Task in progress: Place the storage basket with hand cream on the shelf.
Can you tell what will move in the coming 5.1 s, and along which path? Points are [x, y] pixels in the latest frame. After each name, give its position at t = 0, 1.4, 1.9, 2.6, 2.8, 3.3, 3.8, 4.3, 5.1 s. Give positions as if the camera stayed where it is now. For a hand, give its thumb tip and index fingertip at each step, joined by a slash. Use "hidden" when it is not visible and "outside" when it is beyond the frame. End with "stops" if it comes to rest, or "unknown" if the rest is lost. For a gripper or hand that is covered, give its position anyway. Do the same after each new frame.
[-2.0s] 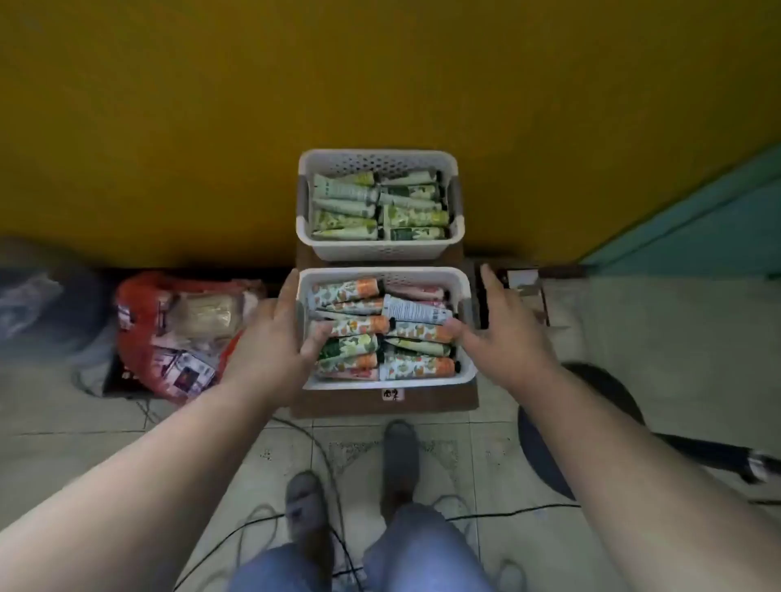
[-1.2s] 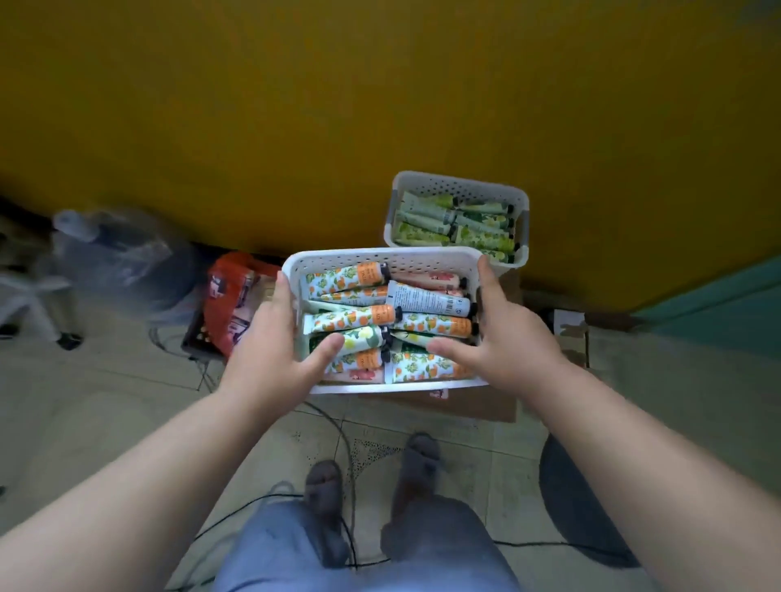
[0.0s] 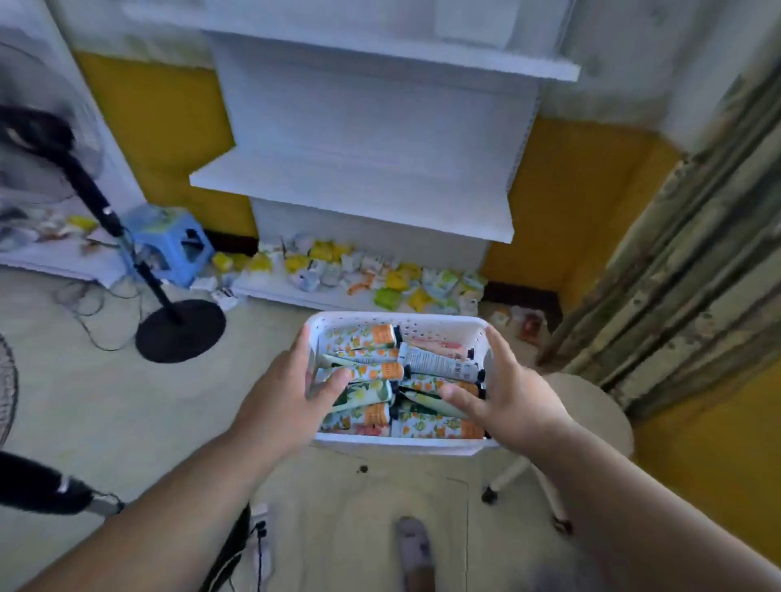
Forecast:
white basket of mostly orange tubes: [400, 381] outside outside outside outside hidden hidden hidden hidden
left hand: [349, 369]/[308, 314] outside outside unknown
right hand: [439, 387]/[485, 316] outside outside outside unknown

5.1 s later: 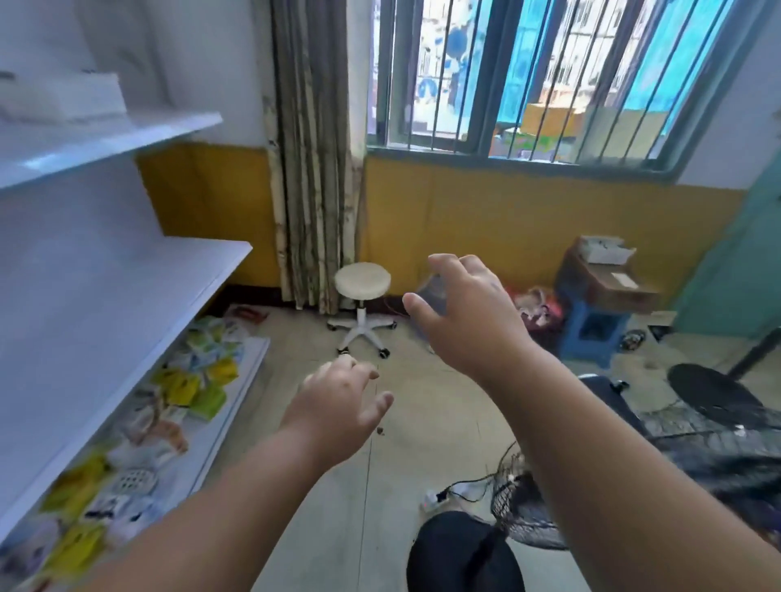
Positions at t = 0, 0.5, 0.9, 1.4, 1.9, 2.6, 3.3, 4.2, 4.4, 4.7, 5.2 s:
white basket of green tubes: [607, 250] [607, 250] [607, 250] [607, 250] [607, 250] [607, 250] [600, 248] [591, 205] [565, 204] [528, 203] [446, 214]
left hand: [390, 392]/[377, 373] [377, 260]/[372, 256] [452, 223]/[451, 221] [559, 207]/[556, 208] [631, 202]/[628, 203] [625, 216]/[615, 215] [597, 242]/[582, 236] [594, 207]/[578, 199] [570, 205]/[556, 199] [538, 202]/[526, 196] [464, 209]/[456, 212]
right hand: [407, 292]/[429, 252] [390, 195]/[407, 179] [479, 177]/[498, 172] [585, 175]/[600, 173] [663, 180]/[676, 178] [653, 197]/[654, 196] [618, 241]/[621, 238] [612, 191]/[589, 185] [586, 187]/[557, 180] [543, 186]/[513, 178] [453, 188]/[418, 181]

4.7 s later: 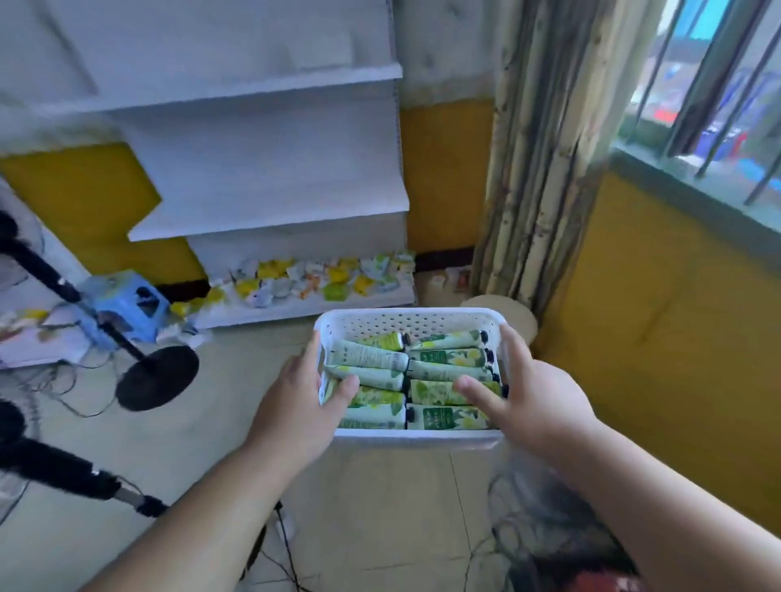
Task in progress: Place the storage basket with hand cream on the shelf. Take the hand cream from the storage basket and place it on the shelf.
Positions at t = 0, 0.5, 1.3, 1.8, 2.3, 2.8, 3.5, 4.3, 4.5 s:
white basket of green tubes: [411, 373] [298, 256] [56, 208] outside outside outside outside outside outside
left hand: [354, 373]/[316, 322] [262, 251]/[218, 237] [25, 201]/outside outside outside outside outside outside outside
right hand: [455, 382]/[496, 314] [317, 225]/[332, 194] [65, 170]/[62, 160] outside outside outside unknown

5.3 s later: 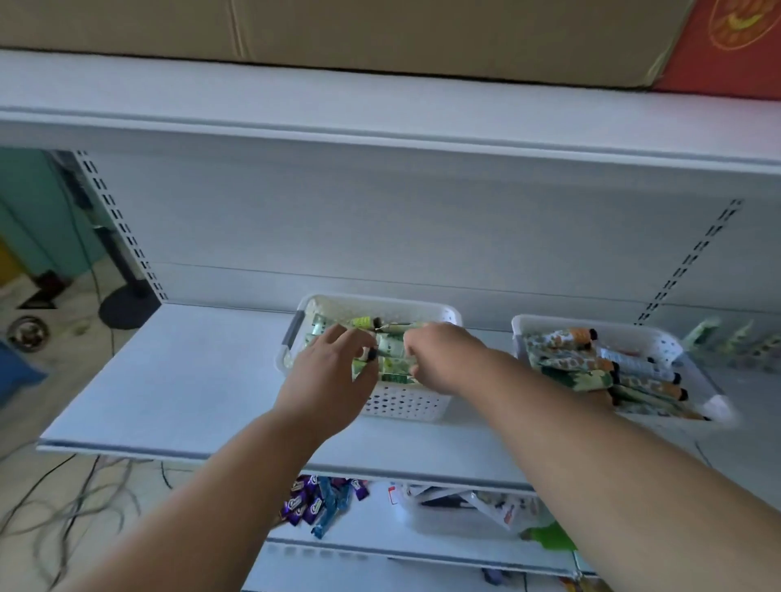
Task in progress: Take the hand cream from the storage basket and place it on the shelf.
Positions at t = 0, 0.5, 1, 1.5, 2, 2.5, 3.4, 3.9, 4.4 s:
lime-green floral hand cream tube: [395, 365] [450, 311] [489, 332] [546, 327] outside outside outside outside outside
pale hand cream tube with dark green label: [390, 347] [390, 347] [415, 352] [461, 332] [683, 365] outside outside outside outside
left hand: [374, 358]/[375, 343] [387, 354]/[392, 335] [399, 343]/[402, 331] [434, 349]/[425, 345] [619, 356]/[628, 340] outside [758, 319]/[758, 313] [761, 315]/[757, 308] [750, 310]/[747, 305]
right hand: [424, 360]/[418, 358] [447, 320]/[456, 320] [484, 339]/[483, 333] [528, 330]/[529, 330] [762, 344]/[755, 357] outside outside outside outside

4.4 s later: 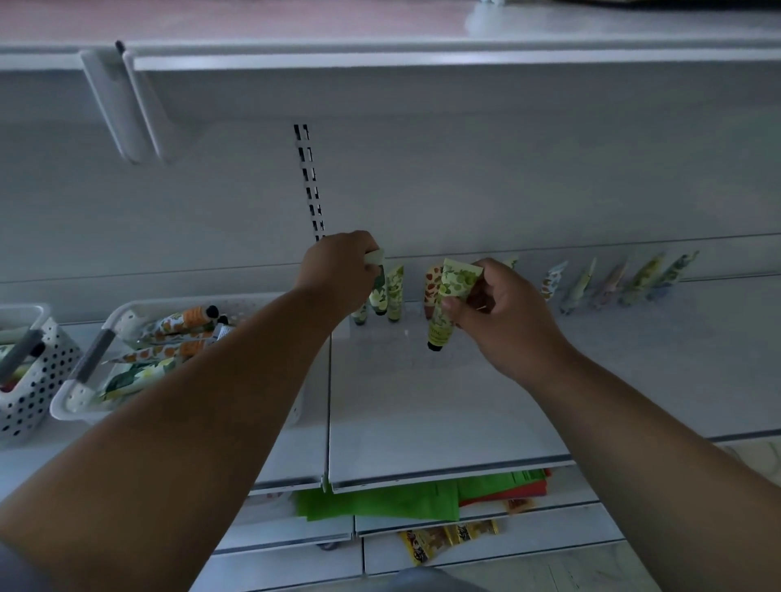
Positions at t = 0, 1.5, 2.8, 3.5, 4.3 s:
lime-green floral hand cream tube: [449, 302] [439, 282] [414, 294] [413, 307] [413, 307]
pale hand cream tube with dark green label: [377, 284] [348, 292] [356, 319] [377, 312] [377, 299]
left hand: [366, 260]/[371, 255] [343, 274]/[342, 264] [354, 301]/[352, 283] [385, 288]/[351, 276] [384, 372]/[371, 337]
right hand: [442, 298]/[451, 287] [433, 273]/[444, 268] [417, 279]/[423, 280] [377, 279]/[373, 281] [386, 274]/[390, 280]

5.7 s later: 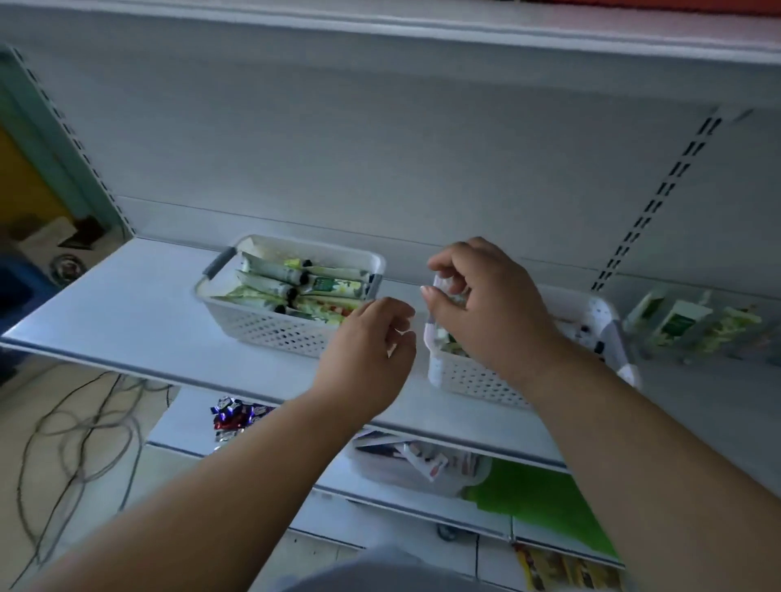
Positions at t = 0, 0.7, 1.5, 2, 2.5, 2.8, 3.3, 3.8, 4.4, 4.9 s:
pale hand cream tube with dark green label: [334, 287] [309, 283] [344, 248] [363, 256] [686, 328] [780, 319] [720, 272] [692, 300] hidden hidden
pale hand cream tube with dark green label: [273, 270] [273, 270] [289, 281] [280, 246] [554, 320] [673, 318] [688, 332] [683, 338] [665, 306] [655, 325]
left hand: [405, 332]/[411, 314] [253, 314]/[260, 296] [259, 273]/[275, 264] [287, 269]/[278, 229] [565, 317]/[563, 250] [695, 313]/[694, 279] [708, 334]/[715, 300] [702, 338]/[702, 306] [674, 285]/[675, 282] [661, 307]/[663, 303]
right hand: [425, 287]/[431, 268] [339, 286]/[331, 285] [327, 255]/[346, 262] [358, 248]/[358, 254] [669, 302]/[689, 299] [780, 298]/outside [725, 259]/[728, 250] [682, 291]/[675, 294] [769, 294]/[762, 298] [779, 310]/[771, 309]

